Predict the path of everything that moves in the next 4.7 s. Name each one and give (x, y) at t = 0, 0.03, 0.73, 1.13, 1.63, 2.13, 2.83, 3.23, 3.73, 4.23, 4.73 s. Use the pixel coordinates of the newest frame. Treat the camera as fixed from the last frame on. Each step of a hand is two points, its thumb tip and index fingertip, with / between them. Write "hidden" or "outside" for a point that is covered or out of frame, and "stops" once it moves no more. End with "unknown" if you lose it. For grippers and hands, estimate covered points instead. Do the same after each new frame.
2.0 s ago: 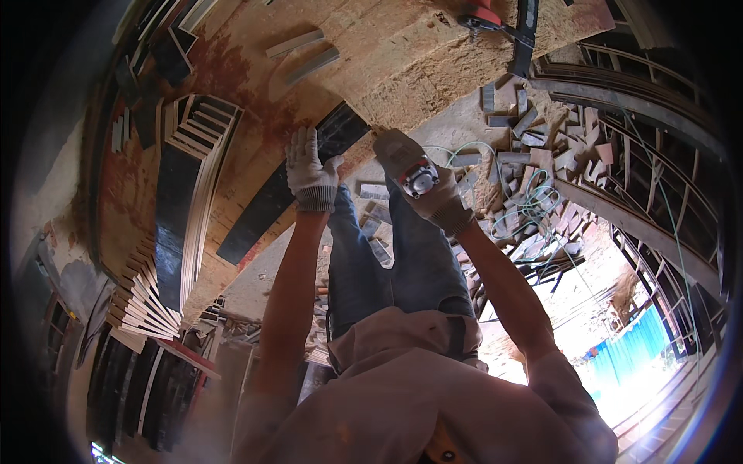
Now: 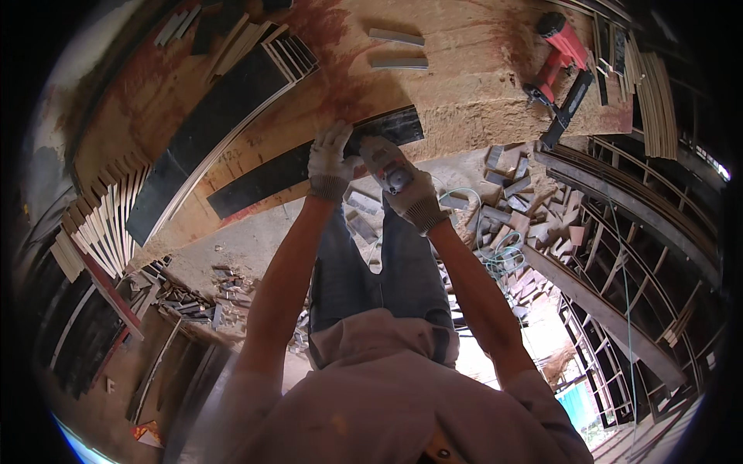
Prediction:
gray pneumatic nail gun: (387, 166) (386, 167) (392, 175) (445, 167) (474, 185) (480, 244) (404, 290) (412, 291) (484, 103) (480, 74) (480, 74)
long black plywood plank: (306, 161) (306, 163) (306, 161) (309, 163) (299, 176) (125, 323) (71, 266) (65, 262) stops
stack of long black plywood planks: (211, 133) (211, 133) (211, 133) (211, 133) (211, 133) (211, 133) (211, 133) (211, 133) (211, 133) (224, 152) (232, 154)
left hand: (357, 160)/(350, 127) (356, 161)/(350, 128) (358, 157)/(351, 127) (356, 157)/(348, 125) (370, 170)/(348, 129) (159, 288)/(129, 280) (97, 238)/(77, 216) (92, 244)/(65, 236) (141, 233)/(138, 236) (139, 228)/(159, 213) (149, 211)/(166, 198)
right hand: (381, 187)/(395, 165) (380, 187)/(394, 166) (389, 195)/(399, 174) (426, 188)/(450, 177) (461, 229)/(461, 220) (463, 243)/(469, 238) (393, 290)/(400, 289) (400, 292)/(406, 294) (473, 114)/(496, 90) (349, 48)/(357, 44) (335, 31)/(326, 52)

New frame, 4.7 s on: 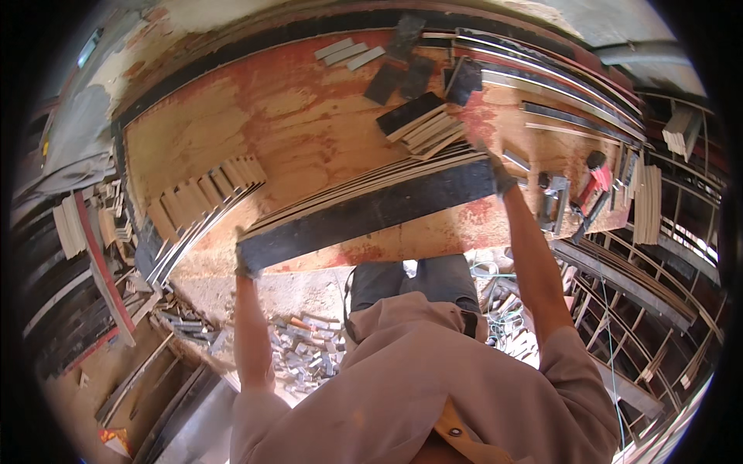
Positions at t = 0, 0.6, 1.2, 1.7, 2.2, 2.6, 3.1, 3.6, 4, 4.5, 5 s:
gray pneumatic nail gun: (554, 195) (554, 195) (554, 195) (554, 195) (554, 195) (554, 195) (585, 224) (572, 329) (565, 317) (567, 306) (566, 292)
stack of long black plywood planks: (370, 205) (419, 251) (463, 244) stops
small black plywood block: (383, 84) (383, 84) (383, 84) (394, 82) (404, 44) (446, 98) (540, 227) (554, 257) (551, 254) (546, 250) (544, 247)
left hand: (238, 224)/(263, 217) (288, 232)/(314, 226) (318, 173)/(298, 164) (384, 92)/(365, 91) (408, 52)/(388, 40) (436, 119)/(417, 86) (509, 235)/(510, 197) (528, 260)/(543, 231) (524, 256)/(533, 225) (519, 252)/(527, 221) (518, 253)/(524, 219)
right hand: (481, 139)/(464, 149) (529, 213)/(527, 215) (546, 222)/(535, 218) (561, 231)/(564, 227) (543, 218)/(571, 207) (529, 216)/(557, 199) (561, 225)/(563, 225) (541, 332)/(549, 324) (537, 323)/(544, 312) (540, 316)/(546, 299) (540, 301)/(545, 285)

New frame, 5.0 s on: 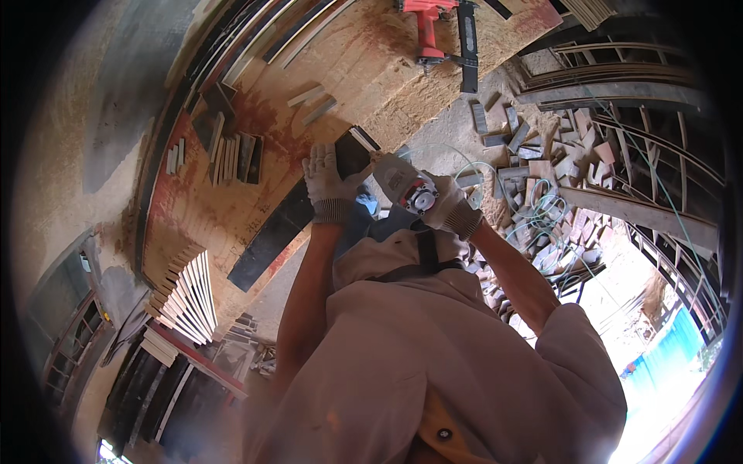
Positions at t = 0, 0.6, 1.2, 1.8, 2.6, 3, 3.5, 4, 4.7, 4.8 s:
gray pneumatic nail gun: (404, 183) (385, 174) (397, 177) (361, 192) (372, 190) (461, 167) (452, 228) (441, 261) (492, 260) (496, 255)
long black plywood plank: (293, 212) (293, 212) (293, 212) (293, 212) (293, 212) (273, 246) (227, 299) (224, 290) (218, 296) (218, 296)
small black plywood block: (349, 154) (348, 155) (352, 153) (343, 159) (346, 158) (304, 207) hidden hidden hidden hidden
left hand: (360, 172)/(327, 144) (358, 172)/(331, 142) (363, 170)/(333, 140) (345, 185)/(318, 160) (352, 184)/(319, 155) (296, 229)/(268, 206) (232, 281)/(212, 275) (233, 275)/(218, 263) (232, 138)/(216, 134) (228, 151)/(210, 144)
right hand: (413, 206)/(412, 182) (397, 196)/(398, 170) (405, 201)/(411, 177) (378, 204)/(375, 181) (388, 205)/(387, 182) (466, 193)/(474, 167) (455, 235)/(468, 221) (445, 268)/(456, 260) (484, 264)/(488, 266) (488, 261)/(492, 264)

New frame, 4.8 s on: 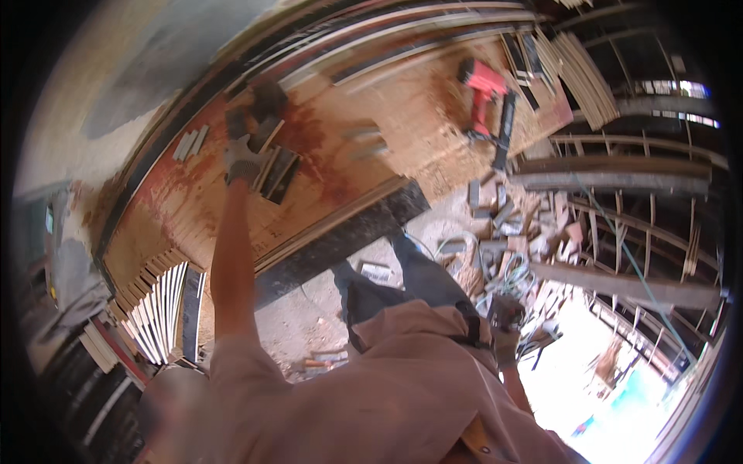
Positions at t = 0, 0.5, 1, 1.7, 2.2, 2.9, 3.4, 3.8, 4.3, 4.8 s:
gray pneumatic nail gun: (504, 316) (511, 252) (493, 249) (469, 242) (451, 230) (449, 225) (451, 229) (412, 234) (423, 236) (493, 226)
long black plywood plank: (341, 248) (341, 248) (341, 248) (341, 248) (341, 248) (341, 248) (341, 248) (341, 248) (341, 248) (292, 278)
small black plywood block: (262, 138) (406, 206) (405, 204) (405, 202) (404, 201) (406, 203) (404, 206) (397, 207) (398, 209) (329, 256)
left hand: (268, 151)/(249, 136) (403, 226)/(385, 199) (398, 227)/(381, 188) (394, 227)/(380, 187) (402, 226)/(380, 187) (406, 224)/(388, 186) (395, 227)/(376, 190) (376, 237)/(361, 205) (384, 238)/(365, 202) (305, 277)/(281, 252)
right hand: (490, 322)/(493, 325) (496, 267)/(499, 270) (486, 266)/(492, 254) (468, 264)/(472, 244) (451, 250)/(453, 231) (446, 248)/(452, 228) (449, 252)/(452, 231) (418, 253)/(416, 231) (425, 258)/(427, 236) (495, 257)/(493, 248)

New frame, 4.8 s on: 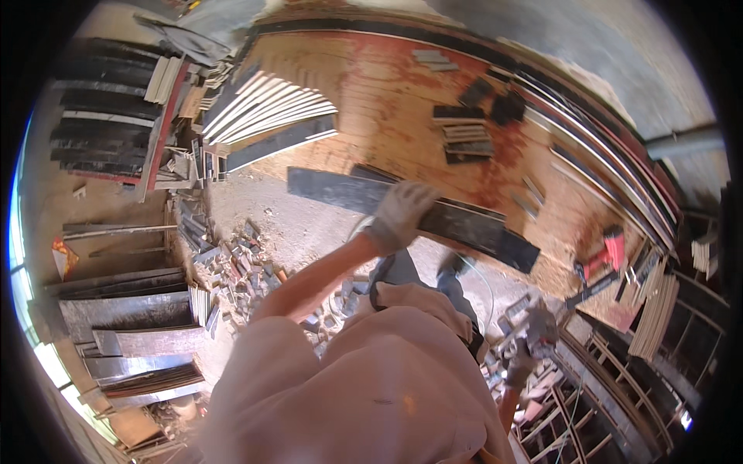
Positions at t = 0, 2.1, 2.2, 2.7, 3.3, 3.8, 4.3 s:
gray pneumatic nail gun: (537, 325) (481, 394) (479, 397) (492, 359) (498, 355) (505, 349) (516, 337)
long black plywood plank: (414, 211) (295, 144) stops
small black plywood block: (457, 113) (459, 109) (466, 114) (512, 238) (516, 249) stops
left hand: (427, 221)/(439, 188) (459, 125)/(455, 98) (464, 126)/(461, 101) (504, 222)/(510, 225) (493, 255)/(512, 221) (498, 261)/(513, 228) (498, 261)/(506, 225)
right hand: (517, 346)/(524, 338) (464, 395)/(464, 399) (462, 396)/(462, 400) (478, 358)/(477, 363) (483, 355)/(480, 359) (490, 350)/(487, 354) (504, 342)/(511, 339)

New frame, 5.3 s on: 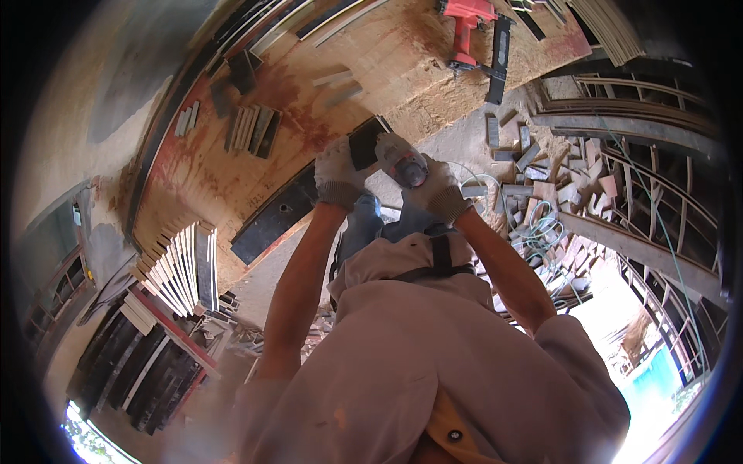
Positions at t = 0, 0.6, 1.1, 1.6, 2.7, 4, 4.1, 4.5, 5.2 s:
gray pneumatic nail gun: (402, 161) (416, 164) (367, 177) (381, 180) (455, 228) (490, 267) (490, 244) (485, 196) (446, 188)
long black plywood plank with a hole: (302, 195) (302, 195) (302, 195) (302, 195) (204, 283) (200, 272) stops
small black plywood block: (365, 146) (367, 145) (352, 152) (353, 153) (213, 244) hidden hidden hidden hidden
small black plywood block: hidden hidden hidden hidden (222, 141) (270, 133) (332, 148) (365, 147) (366, 145)
left hand: (375, 164)/(345, 137) (373, 166)/(344, 137) (346, 185)/(324, 156) (349, 183)/(327, 155) (215, 265)/(200, 252) (281, 154)/(260, 136) (330, 167)/(304, 141) (361, 172)/(342, 142) (358, 171)/(340, 142)
right hand: (400, 187)/(410, 161) (411, 187)/(420, 169) (374, 198)/(373, 174) (384, 201)/(386, 182) (436, 230)/(443, 221) (474, 276)/(476, 282) (477, 259)/(479, 261) (471, 214)/(479, 211) (443, 209)/(452, 194)

